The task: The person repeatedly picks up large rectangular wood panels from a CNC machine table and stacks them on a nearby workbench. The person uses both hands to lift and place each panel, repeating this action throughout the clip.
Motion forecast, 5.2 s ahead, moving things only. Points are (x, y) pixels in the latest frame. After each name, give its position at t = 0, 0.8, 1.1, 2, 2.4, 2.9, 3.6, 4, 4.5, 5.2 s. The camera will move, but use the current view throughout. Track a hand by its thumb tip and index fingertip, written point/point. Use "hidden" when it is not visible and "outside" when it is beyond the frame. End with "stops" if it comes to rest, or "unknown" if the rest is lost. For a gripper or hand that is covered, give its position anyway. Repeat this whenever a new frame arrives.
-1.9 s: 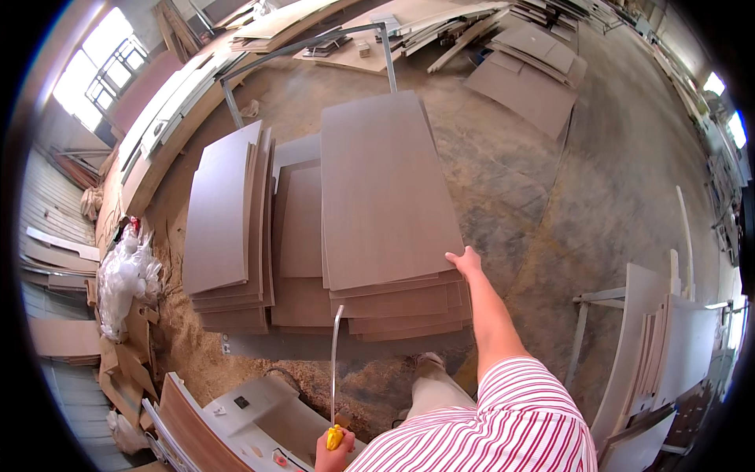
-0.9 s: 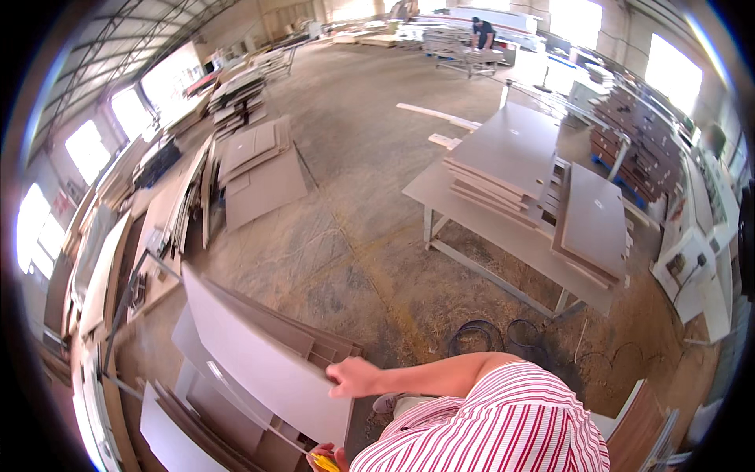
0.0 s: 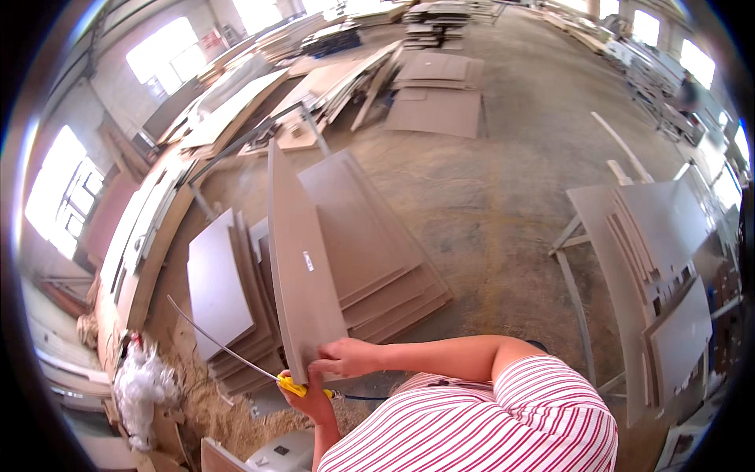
yellow air blow gun with long nozzle: (293, 386) (276, 394) hidden hidden outside outside outside outside outside outside
long taupe wood panel: (302, 265) (301, 271) (304, 272) (298, 330) (315, 413) outside outside stops
left hand: (311, 368)/(292, 370) (295, 373)/(278, 381) (296, 373)/(281, 380) (287, 468)/(276, 466) outside outside outside outside outside outside
right hand: (318, 365)/(328, 364) (410, 344)/(418, 347) (419, 345)/(427, 349) (361, 332)/(350, 353) (351, 342)/(348, 362) (307, 428)/(316, 443) outside outside stops

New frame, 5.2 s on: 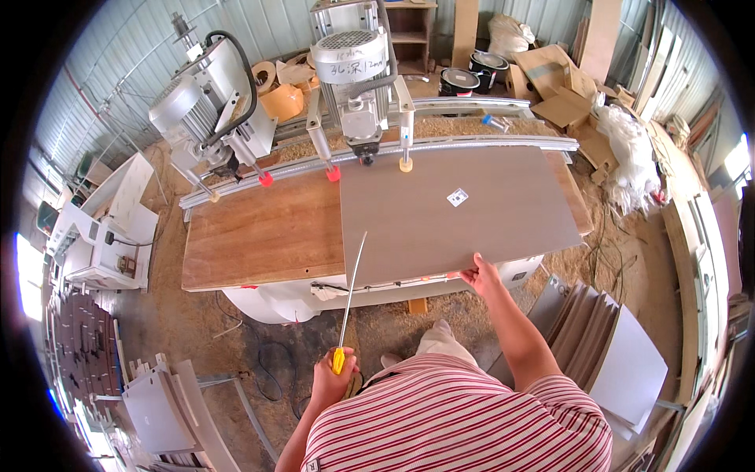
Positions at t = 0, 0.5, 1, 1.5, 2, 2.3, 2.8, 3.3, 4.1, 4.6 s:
yellow air blow gun with long nozzle: (339, 360) (341, 365) (338, 373) (334, 364) (343, 363) (306, 388) (284, 395) (282, 396) (297, 377) (296, 389)
long taupe wood panel: (455, 210) (456, 211) (451, 214) (449, 217) (382, 219) (323, 226) (301, 230) (303, 232) stops
left hand: (352, 359)/(351, 356) (358, 364)/(356, 367) (356, 370)/(356, 373) (351, 355)/(350, 354) (362, 363)/(361, 356) (323, 386)/(323, 380) (301, 396)/(301, 389) (296, 393)/(296, 389) (310, 377)/(309, 378) (307, 388)/(306, 388)
right hand: (476, 253)/(467, 258) (511, 251)/(508, 255) (562, 238)/(566, 242) (563, 239)/(558, 245) (491, 253)/(486, 256) (418, 261)/(418, 264) (395, 264)/(396, 267) (397, 262)/(398, 267) (395, 264)/(396, 266) (415, 269)/(414, 272)

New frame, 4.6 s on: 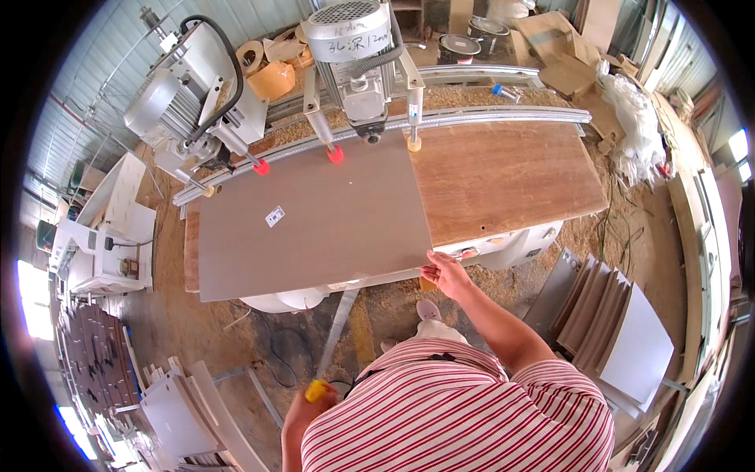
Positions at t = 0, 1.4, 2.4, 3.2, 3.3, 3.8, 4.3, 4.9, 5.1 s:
yellow air blow gun with long nozzle: (316, 391) (323, 331) outside outside outside outside outside (263, 428) (298, 405)
long taupe wood panel: (313, 221) (337, 269) (231, 467) outside outside outside outside hidden hidden
left hand: (327, 388)/(326, 388) (325, 319)/(327, 322) outside outside outside outside outside (275, 430)/(274, 430) (313, 410)/(309, 406)
right hand: (431, 252)/(429, 256) (446, 266)/(441, 269) (227, 360)/(235, 357) outside outside (271, 424)/(274, 423) (294, 424)/(298, 423) (370, 368)/(374, 368) (393, 359)/(397, 358)

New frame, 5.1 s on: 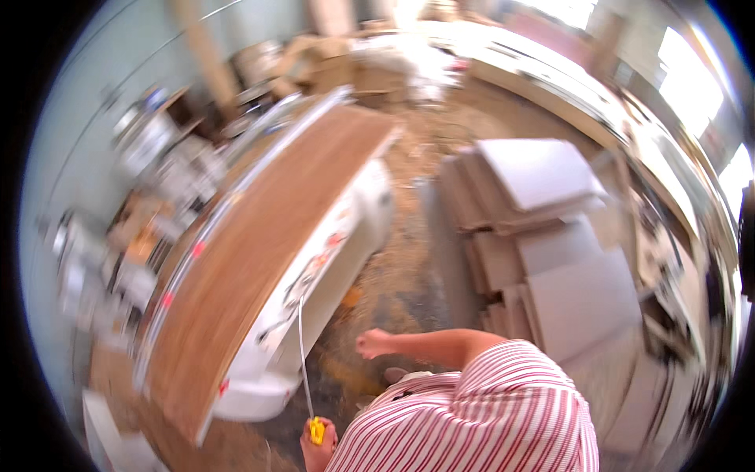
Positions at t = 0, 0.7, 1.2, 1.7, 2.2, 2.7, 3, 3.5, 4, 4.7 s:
yellow air blow gun with long nozzle: (316, 431) (358, 305) (409, 247) (441, 210) (483, 155) (354, 157) (293, 251) (292, 330) (295, 362) (295, 351)
short taupe wood panel: (534, 171) (534, 171) (550, 172) (546, 180) (543, 145) (451, 149) (388, 173) (307, 214) (293, 212) (290, 203)
left hand: (330, 425)/(325, 425) (371, 319)/(368, 315) (420, 260)/(417, 255) (451, 220)/(447, 211) (499, 169)/(490, 156) (381, 166)/(368, 154) (310, 238)/(300, 237) (302, 316)/(293, 317) (305, 354)/(296, 352) (303, 342)/(296, 339)
right hand: (367, 353)/(369, 350) (447, 313)/(444, 321) (522, 221)/(525, 226) (521, 242)/(521, 248) (522, 176)/(515, 187) (472, 197)/(456, 202) (432, 189)/(429, 200) (359, 220)/(362, 231) (331, 215)/(336, 230) (322, 213)/(328, 224)

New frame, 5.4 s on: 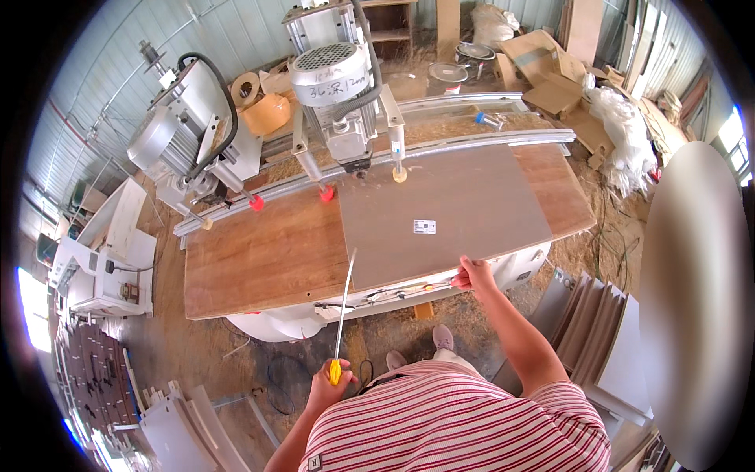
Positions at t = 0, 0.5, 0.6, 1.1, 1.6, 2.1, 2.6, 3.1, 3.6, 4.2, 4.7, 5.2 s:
yellow air blow gun with long nozzle: (335, 372) (299, 381) (302, 380) (353, 373) (336, 386) (304, 401) (302, 395) (303, 395) (295, 395) (283, 373) (340, 332) (280, 402)
short taupe wood panel: (441, 215) (448, 205) (449, 204) (449, 203) (360, 221) (295, 249) (284, 257) (291, 257) (309, 245) (322, 228) (274, 267) (190, 383)
left hand: (349, 375)/(347, 368) (316, 379)/(314, 373) (322, 379)/(319, 371) (371, 373)/(365, 361) (352, 384)/(350, 374) (318, 401)/(317, 391) (313, 397)/(314, 386) (316, 396)/(317, 386) (319, 400)/(319, 391) (302, 371)/(300, 366) (344, 320)/(341, 320) (284, 392)/(283, 389)
right hand: (464, 255)/(462, 269) (518, 257)/(528, 218) (521, 257)/(530, 215) (520, 259)/(523, 220) (422, 281)/(430, 245) (376, 289)/(384, 254) (376, 289)/(384, 253) (376, 288)/(383, 254) (416, 285)/(421, 261) (427, 262)/(425, 252) (394, 300)/(396, 303) (338, 309)/(329, 300)

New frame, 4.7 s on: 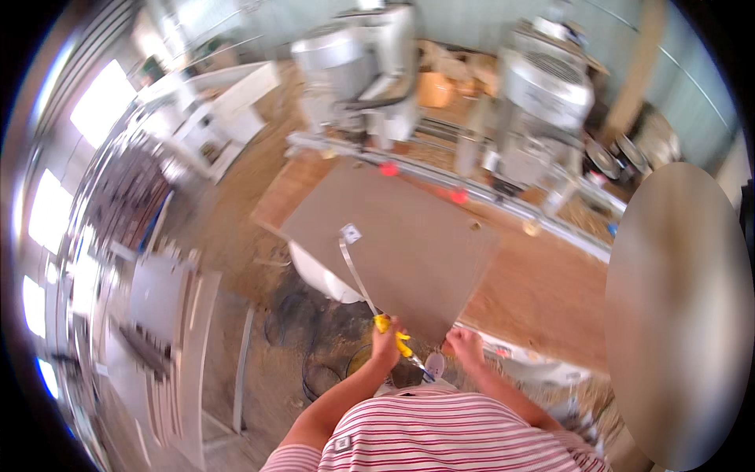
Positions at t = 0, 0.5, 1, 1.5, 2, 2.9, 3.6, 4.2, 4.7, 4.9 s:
yellow air blow gun with long nozzle: (385, 324) (288, 343) (203, 373) (178, 364) (212, 368) (205, 363) (334, 431) outside outside outside
short taupe wood panel: (393, 248) (231, 290) (128, 314) (125, 281) (135, 272) (138, 285) hidden hidden hidden hidden
left hand: (397, 318)/(393, 315) (299, 340)/(300, 335) (205, 364)/(208, 362) (177, 355)/(178, 357) (211, 359)/(213, 361) (212, 362)/(216, 359) (333, 443)/(342, 439) outside outside outside
right hand: (449, 334)/(448, 337) (403, 310)/(400, 296) (247, 291)/(246, 289) (183, 282)/(185, 279) (183, 292)/(189, 297) (294, 316)/(295, 321) (443, 433)/(429, 437) outside outside outside

